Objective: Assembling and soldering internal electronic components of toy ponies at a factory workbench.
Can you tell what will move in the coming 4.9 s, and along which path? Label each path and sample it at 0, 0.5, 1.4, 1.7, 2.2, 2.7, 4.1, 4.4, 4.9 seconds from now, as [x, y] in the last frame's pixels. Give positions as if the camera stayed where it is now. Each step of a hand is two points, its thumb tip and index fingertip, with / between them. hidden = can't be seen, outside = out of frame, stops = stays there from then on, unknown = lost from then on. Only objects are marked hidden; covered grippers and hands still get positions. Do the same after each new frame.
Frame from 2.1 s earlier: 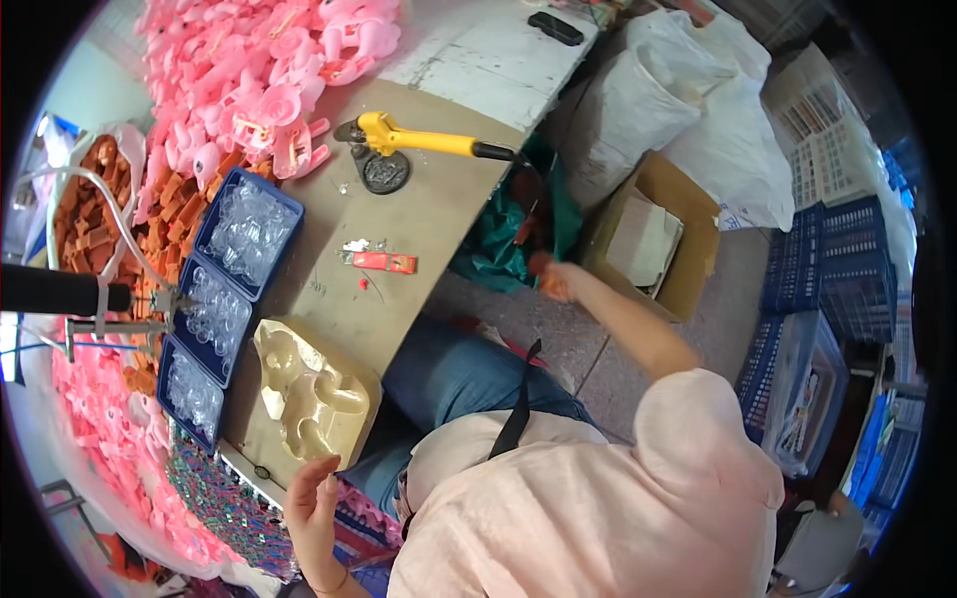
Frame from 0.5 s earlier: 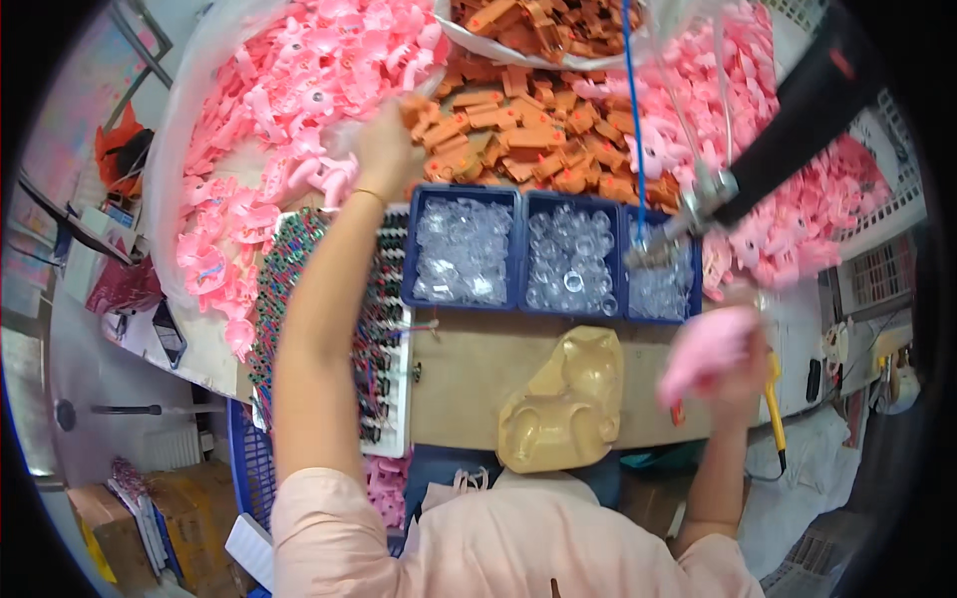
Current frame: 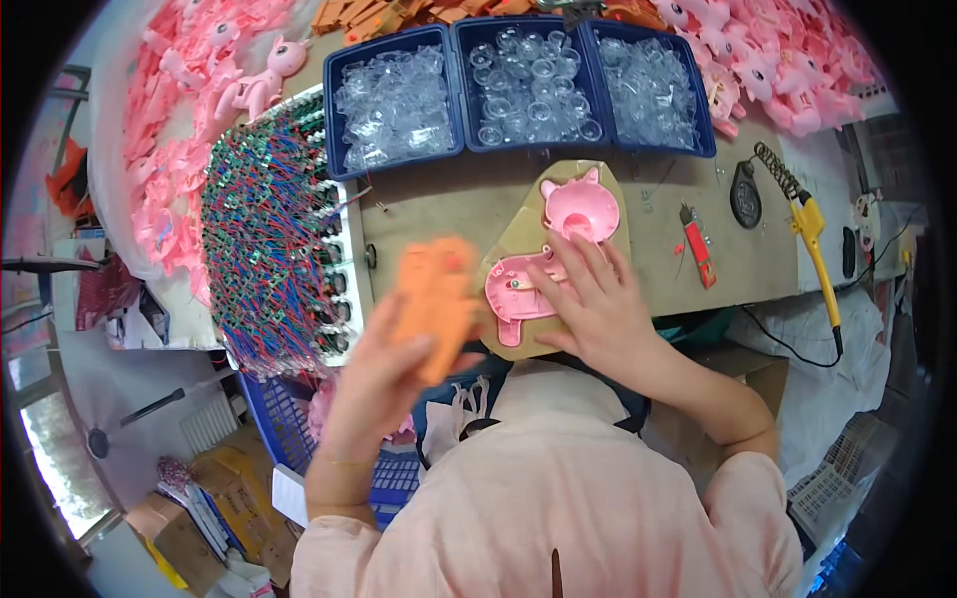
orange gearbox module: [437, 303] [513, 301] [558, 271] [565, 366] [565, 279] stops
wire harness with speaker and LEDs: hidden hidden hidden hidden hidden hidden [480, 302] [497, 284] [458, 263]
left hand: [423, 317]/[426, 262] [513, 332]/[500, 280] [533, 313]/[536, 247] [539, 393]/[569, 333] [478, 259]/[459, 225] [267, 175]/[268, 154] [463, 327]/[424, 262] [477, 318]/[472, 291] [450, 270]/[445, 264]
right hand: [554, 328]/[541, 267] [576, 306]/[577, 283] [608, 267]/[602, 244] [616, 382]/[606, 321] [646, 274]/[637, 228] [647, 285]/[635, 270] [587, 330]/[566, 319] [518, 296]/[505, 272] [644, 303]/[638, 290]

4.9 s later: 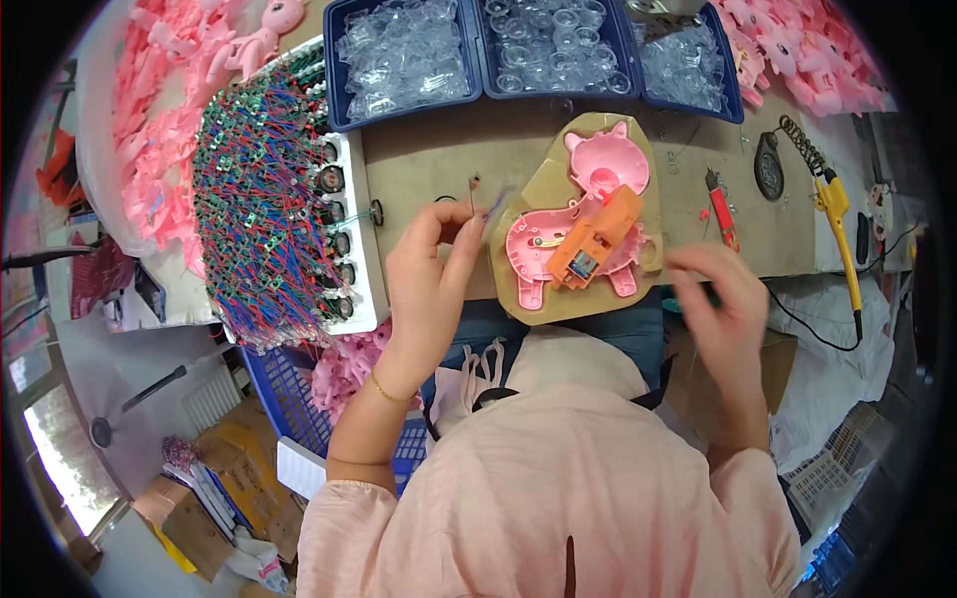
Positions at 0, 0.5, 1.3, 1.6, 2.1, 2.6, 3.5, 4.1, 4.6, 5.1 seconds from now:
wire harness with speaker and LEDs: [481, 218] [494, 209] [514, 233] [488, 251] [495, 243] [488, 237] stops
yellow soldering gun: [833, 200] [833, 200] [833, 200] [846, 233] [822, 287] [774, 330] [685, 382] [654, 370] stops
left hand: [473, 226]/[467, 220] [479, 217]/[468, 196] [508, 239]/[507, 214] [505, 281]/[509, 252] [542, 297]/[556, 284] [559, 279]/[559, 267] [568, 268]/[558, 268] stops
right hand: [682, 273]/[677, 258] [547, 182]/[531, 151] [846, 231]/[871, 218] [849, 239]/[862, 219] [850, 320]/[846, 273] [802, 377]/[824, 315] [702, 435]/[705, 367] [653, 411]/[658, 350] [658, 415]/[666, 356] [661, 415]/[662, 355]

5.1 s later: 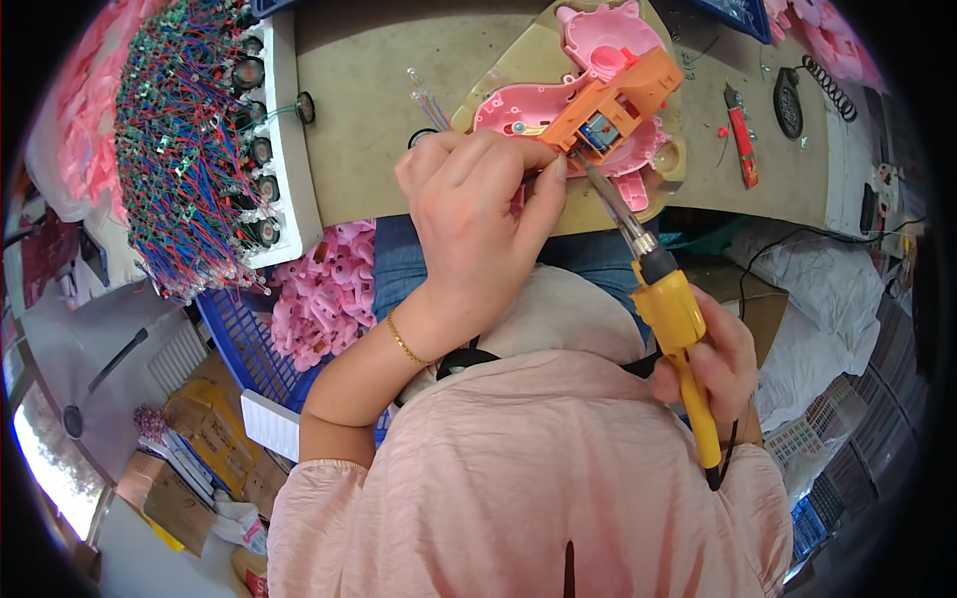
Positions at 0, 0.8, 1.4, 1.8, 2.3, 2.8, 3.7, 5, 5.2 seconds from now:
wire harness with speaker and LEDs: [437, 120] [439, 125] [460, 99] [492, 127] [531, 165] [471, 159] [480, 168] [523, 179] [527, 177]
yellow soldering gun: [670, 311] [780, 271] [722, 288] [707, 287] [730, 287] [755, 273] [777, 271] [681, 308] [680, 315]
left hand: [555, 169]/[547, 171] [546, 177]/[540, 163] [558, 161]/[551, 152] [556, 158]/[550, 148] [540, 158]/[537, 142] [446, 189]/[469, 128] [480, 192]/[472, 170] [555, 188]/[554, 173] [561, 185]/[560, 170]
right hand: [667, 366]/[668, 290] [778, 348]/[818, 274] [707, 368]/[779, 308] [710, 358]/[745, 275] [727, 383]/[775, 303] [742, 373]/[811, 304] [776, 350]/[820, 297] [703, 358]/[688, 282] [700, 360]/[694, 286]

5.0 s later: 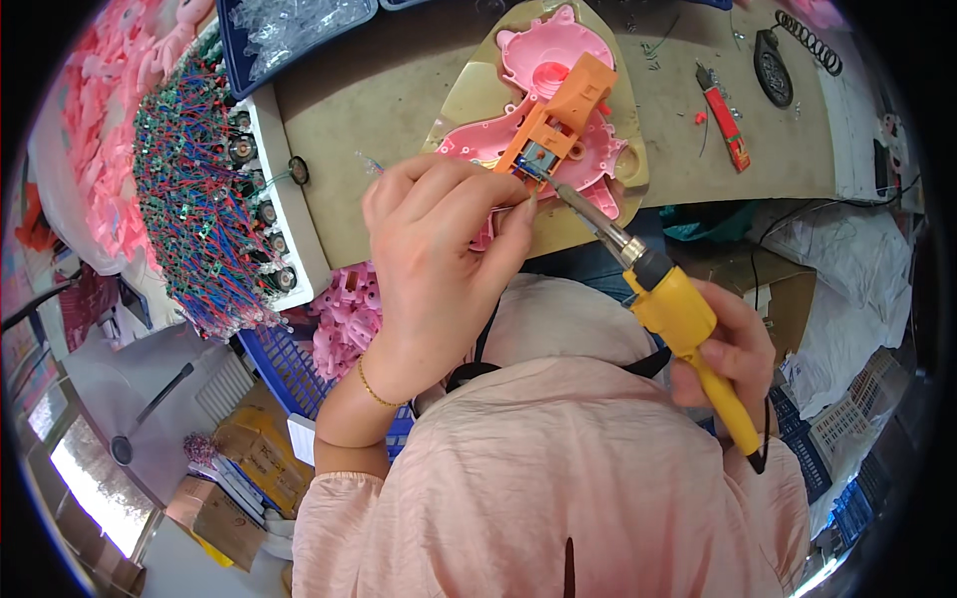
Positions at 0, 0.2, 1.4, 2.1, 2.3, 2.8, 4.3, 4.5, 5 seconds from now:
orange gearbox module: [556, 123] [556, 123] [578, 98] [534, 112] stops
wire harness with speaker and LEDs: [486, 209] [488, 207] hidden [400, 184] [403, 179] [411, 179] [407, 183] [405, 182] [428, 177]
yellow soldering gun: [674, 311] [672, 319] [823, 249] [765, 241] [741, 267] [716, 270] [709, 273] [707, 270] [828, 208]
left hand: [519, 212]/[514, 199] [523, 209]/[518, 196] [568, 216]/[597, 190] [553, 160]/[545, 153] [559, 164]/[543, 156] [561, 155]/[544, 154] [558, 159]/[543, 148] [554, 158]/[540, 147] [537, 164]/[531, 150]
right hand: [697, 362]/[676, 285] [693, 365]/[675, 290] [815, 297]/[844, 258] [759, 325]/[795, 249] [724, 345]/[778, 284] [695, 344]/[753, 287] [680, 346]/[742, 301] [680, 342]/[742, 297] [804, 261]/[829, 223]

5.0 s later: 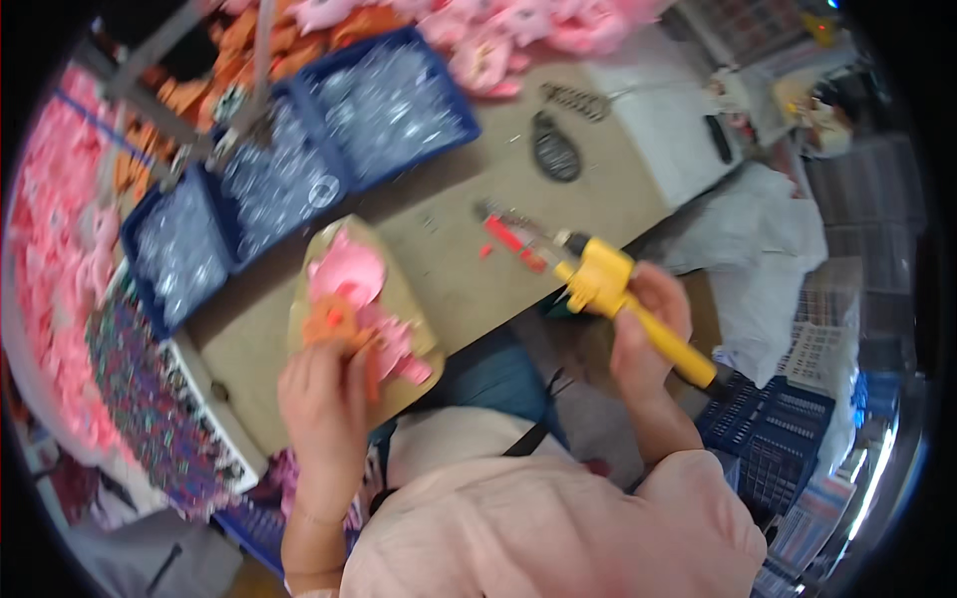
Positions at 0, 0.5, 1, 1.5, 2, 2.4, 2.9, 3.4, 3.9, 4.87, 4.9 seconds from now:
orange gearbox module: [341, 335] [341, 335] [350, 342] [360, 313] [373, 370] [383, 406] stops
wire harness with speaker and LEDs: [294, 392] [306, 385] [319, 377] [262, 339] [301, 346] [305, 339] [299, 337] [280, 307] [298, 344] [302, 295] [303, 294]
yellow soldering gun: [601, 278] [633, 131] [628, 142] stops
left hand: [360, 358]/[351, 351] [348, 363]/[342, 357] [316, 396]/[312, 390] [266, 372]/[252, 347] [325, 398]/[300, 376] [322, 384]/[307, 369] [341, 422]/[326, 379] [346, 415]/[320, 378] [297, 374]/[286, 358] [327, 312]/[325, 302] [327, 311]/[326, 303]
right hand: [619, 319]/[636, 269] [628, 149]/[635, 117] [347, 320]/[337, 308] [402, 293]/[398, 278] [352, 390]/[311, 374] [356, 372]/[343, 369] [338, 375]/[336, 365] [340, 370]/[321, 347] [399, 309]/[392, 287] [308, 299]/[301, 288] [304, 300]/[297, 290]

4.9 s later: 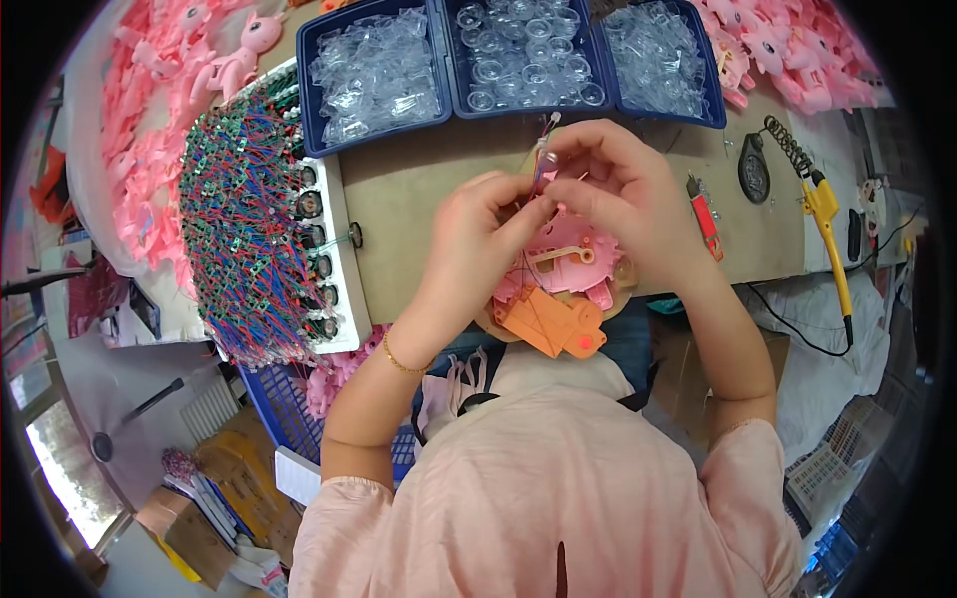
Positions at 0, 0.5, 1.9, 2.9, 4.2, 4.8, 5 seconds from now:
orange gearbox module: [555, 321] [555, 321] [555, 321] [555, 321] [556, 266] [552, 266] [570, 257]
wire harness with speaker and LEDs: [540, 176] [532, 174] [526, 210] [538, 208] [498, 208] stops
left hand: [548, 204]/[539, 197] [552, 199]/[546, 193] [528, 209]/[523, 196] [534, 217]/[532, 198] [492, 323]/[507, 283] [489, 320]/[496, 285] [544, 284]/[558, 235]
right hand: [557, 182]/[551, 170] [543, 176]/[542, 155] [553, 257]/[551, 242] [562, 262]/[558, 247] [600, 291]/[556, 231] [595, 294]/[573, 230] [606, 287]/[602, 229]

